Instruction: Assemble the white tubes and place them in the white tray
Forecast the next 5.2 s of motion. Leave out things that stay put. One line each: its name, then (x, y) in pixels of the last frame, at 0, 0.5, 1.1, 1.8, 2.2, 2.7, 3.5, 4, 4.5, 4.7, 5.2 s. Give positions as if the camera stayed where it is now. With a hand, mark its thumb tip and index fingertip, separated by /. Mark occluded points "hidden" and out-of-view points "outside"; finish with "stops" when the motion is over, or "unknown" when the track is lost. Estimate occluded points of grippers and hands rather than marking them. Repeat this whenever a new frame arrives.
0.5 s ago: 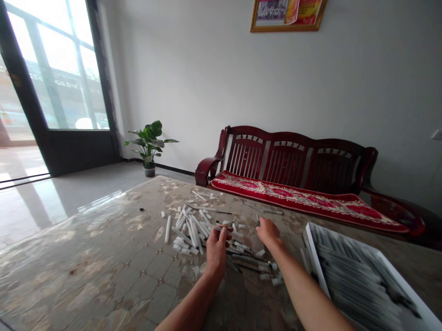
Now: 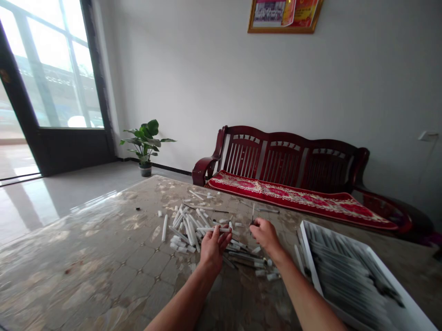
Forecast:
translucent white pen barrel: (213, 230) (219, 232) (217, 230) (229, 237) (234, 240) (236, 241) (236, 243) (238, 243) stops
thin pen refill: (253, 214) (250, 226) hidden hidden hidden hidden hidden hidden hidden hidden hidden
left hand: (219, 226)/(220, 228) (225, 228)/(225, 229) (219, 228)/(221, 227) (234, 235)/(234, 235) (240, 239)/(238, 240) (241, 241)/(239, 241) (244, 241)/(241, 244) (247, 240)/(242, 244) (249, 243)/(244, 245) stops
right hand: (250, 226)/(249, 229) (240, 228)/(240, 228) (276, 249)/(268, 244) (272, 254)/(266, 252) (258, 248)/(254, 246) (258, 248)/(254, 247) (257, 245)/(255, 252) (256, 244)/(254, 253) (257, 245)/(255, 260) stops

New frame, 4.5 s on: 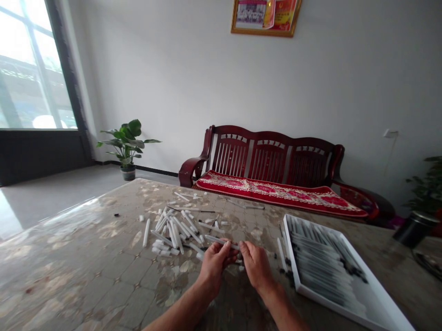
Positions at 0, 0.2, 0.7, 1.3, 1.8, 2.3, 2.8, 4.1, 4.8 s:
translucent white pen barrel: (222, 242) (222, 242) (223, 242) (226, 241) (219, 241) hidden hidden (222, 238) (235, 245)
translucent white pen cap: hidden hidden hidden hidden hidden hidden (204, 218) (234, 232) (243, 244)
left hand: (232, 240)/(228, 243) (231, 240)/(227, 243) (233, 242)/(229, 244) (235, 244)/(232, 244) (215, 230)/(217, 240) (188, 226)/(192, 224) (200, 226)/(205, 225) (222, 240)/(227, 238) (227, 246)/(232, 243)
right hand: (240, 241)/(239, 256) (239, 242)/(238, 254) (239, 241)/(238, 257) (238, 238)/(243, 262) (242, 237)/(239, 257) (243, 241)/(236, 237) (225, 226)/(216, 223) (240, 227)/(242, 228) (243, 239)/(247, 241)

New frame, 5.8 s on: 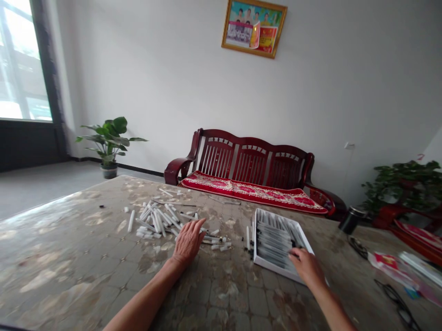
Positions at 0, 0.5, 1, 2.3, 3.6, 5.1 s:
translucent white pen barrel: hidden hidden hidden hidden (194, 219) (205, 228)
left hand: (202, 230)/(206, 220) (191, 225)/(194, 217) (185, 219)/(190, 218) (188, 238)/(196, 234) (194, 218)/(190, 219) (213, 230)/(210, 231)
right hand: (287, 248)/(287, 244) (257, 243)/(251, 244) (223, 242)/(222, 241) (220, 241)/(216, 242) (228, 237)/(224, 240) (215, 237)/(219, 235)

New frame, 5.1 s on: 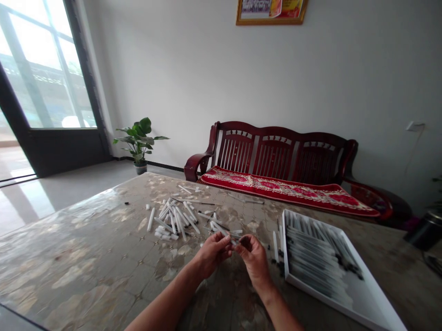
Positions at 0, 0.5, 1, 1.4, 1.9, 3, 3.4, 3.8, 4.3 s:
right hand: (235, 246)/(240, 242) (254, 232)/(249, 238) (275, 244)/(264, 235) (274, 245)/(267, 249) (253, 244)/(249, 243) (243, 243)/(240, 243) (242, 242)/(236, 237) (242, 241)/(241, 231) (241, 243)/(238, 233)

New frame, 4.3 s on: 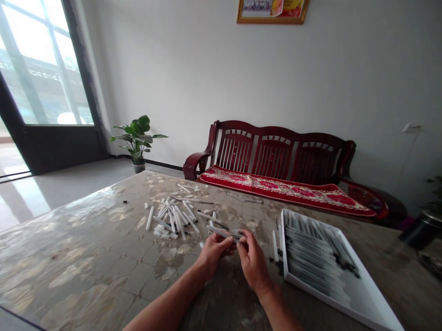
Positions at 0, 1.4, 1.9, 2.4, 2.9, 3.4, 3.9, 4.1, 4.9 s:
translucent white pen barrel: (226, 234) (229, 238) (215, 221) (220, 227) (226, 234) (232, 240) (236, 241) (238, 242) (246, 247)
translucent white pen cap: hidden hidden hidden hidden (258, 233) (246, 237) (244, 241) (246, 242) hidden
left hand: (236, 238)/(233, 239) (239, 243)/(234, 244) (223, 230)/(224, 235) (225, 237)/(227, 243) (230, 241)/(232, 244) (232, 243)/(235, 245) (233, 246)/(234, 246) (232, 246)/(235, 247) (235, 248)/(239, 246)
right hand: (240, 242)/(238, 232) (240, 235)/(234, 236) (264, 242)/(258, 239) (249, 252)/(247, 250) (255, 232)/(254, 233) (251, 235)/(253, 234) (249, 239)/(252, 242) (251, 239)/(254, 244) (263, 249)/(256, 250)

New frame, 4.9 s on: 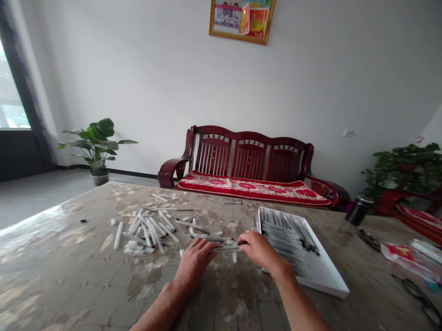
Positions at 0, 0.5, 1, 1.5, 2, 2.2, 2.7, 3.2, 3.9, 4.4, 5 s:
translucent white pen barrel: (227, 247) (288, 237) hidden hidden hidden hidden hidden hidden hidden hidden hidden
translucent white pen barrel: hidden hidden hidden hidden hidden hidden (182, 229) (182, 232) (199, 236) stops
left hand: (216, 251)/(219, 247) (204, 239)/(209, 236) (190, 231)/(196, 231) (153, 230)/(157, 226) (180, 232)/(188, 223) (183, 226)/(186, 224) (190, 225)/(191, 231) (185, 228)/(186, 232) (205, 230)/(203, 236) (206, 232)/(203, 236) (203, 233)/(201, 235)
right hand: (242, 246)/(235, 248) (300, 239)/(296, 238) (259, 233)/(253, 233) (177, 240)/(179, 236) (198, 230)/(196, 237) (218, 240)/(217, 243) (225, 242)/(221, 244) (220, 238)/(215, 240) (219, 237)/(215, 231) (231, 229)/(227, 224) (252, 254)/(248, 253)

